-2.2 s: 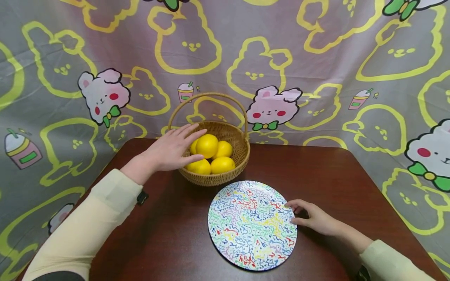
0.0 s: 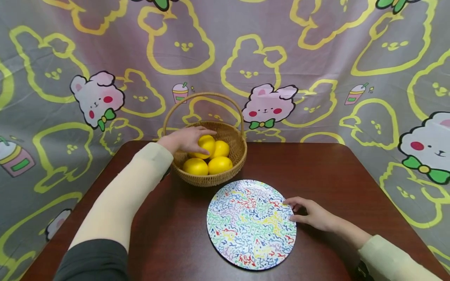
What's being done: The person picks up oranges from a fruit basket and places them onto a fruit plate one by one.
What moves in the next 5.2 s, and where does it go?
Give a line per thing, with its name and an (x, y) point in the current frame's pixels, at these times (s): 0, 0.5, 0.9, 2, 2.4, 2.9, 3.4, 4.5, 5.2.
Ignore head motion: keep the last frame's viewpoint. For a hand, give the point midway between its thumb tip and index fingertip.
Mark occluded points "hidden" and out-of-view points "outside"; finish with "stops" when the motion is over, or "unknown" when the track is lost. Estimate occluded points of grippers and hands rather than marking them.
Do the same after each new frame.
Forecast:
yellow-orange citrus fruit: (205, 146) (205, 146) (205, 146) (208, 142) (210, 138) (206, 137) (211, 145) (246, 178) (258, 194)
left hand: (212, 143) (213, 146) (212, 147) (214, 143) (216, 139) (214, 140) (218, 148) (250, 182) (261, 198)

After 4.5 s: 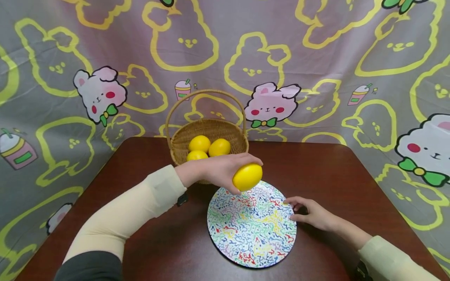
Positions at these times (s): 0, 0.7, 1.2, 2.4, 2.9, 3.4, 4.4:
yellow-orange citrus fruit: (247, 176) (259, 193) stops
left hand: (251, 180) (262, 197) (261, 196) (262, 194) (263, 194) (263, 194) (266, 196)

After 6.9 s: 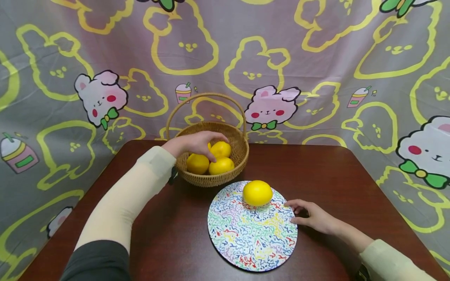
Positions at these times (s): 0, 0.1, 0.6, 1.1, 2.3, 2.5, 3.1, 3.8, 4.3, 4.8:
yellow-orange citrus fruit: (221, 166) (221, 166) (221, 166) (221, 166) (223, 165) (223, 165) (226, 160) (225, 158) (224, 155) (222, 153)
left hand: (222, 152) (222, 153) (225, 158) (225, 160) (225, 168) (226, 168) (228, 163) (229, 159) (227, 156) (226, 153)

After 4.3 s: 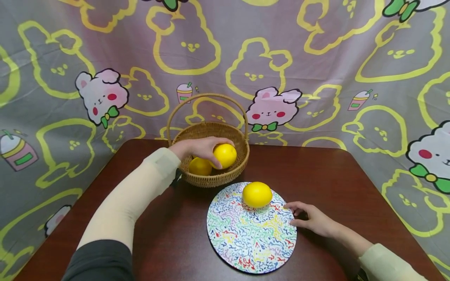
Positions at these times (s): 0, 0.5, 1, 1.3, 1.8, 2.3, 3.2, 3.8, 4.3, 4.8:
yellow-orange citrus fruit: (224, 155) (222, 153) (223, 154) (223, 156) (225, 168) (227, 185) (230, 208) stops
left hand: (228, 156) (226, 154) (228, 155) (228, 158) (229, 171) (232, 188) (233, 211) stops

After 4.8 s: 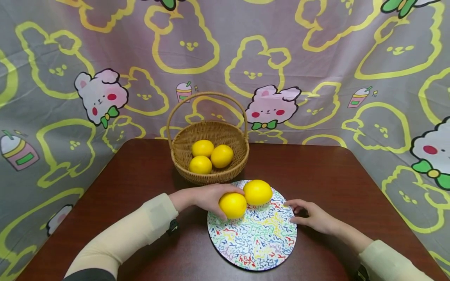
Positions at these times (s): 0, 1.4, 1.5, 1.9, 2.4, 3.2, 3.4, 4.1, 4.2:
yellow-orange citrus fruit: (233, 205) (232, 212) (231, 212) (228, 215) stops
left hand: (236, 207) (235, 214) (235, 213) (235, 212) (235, 210) (234, 186) (233, 176) (229, 153) (229, 151)

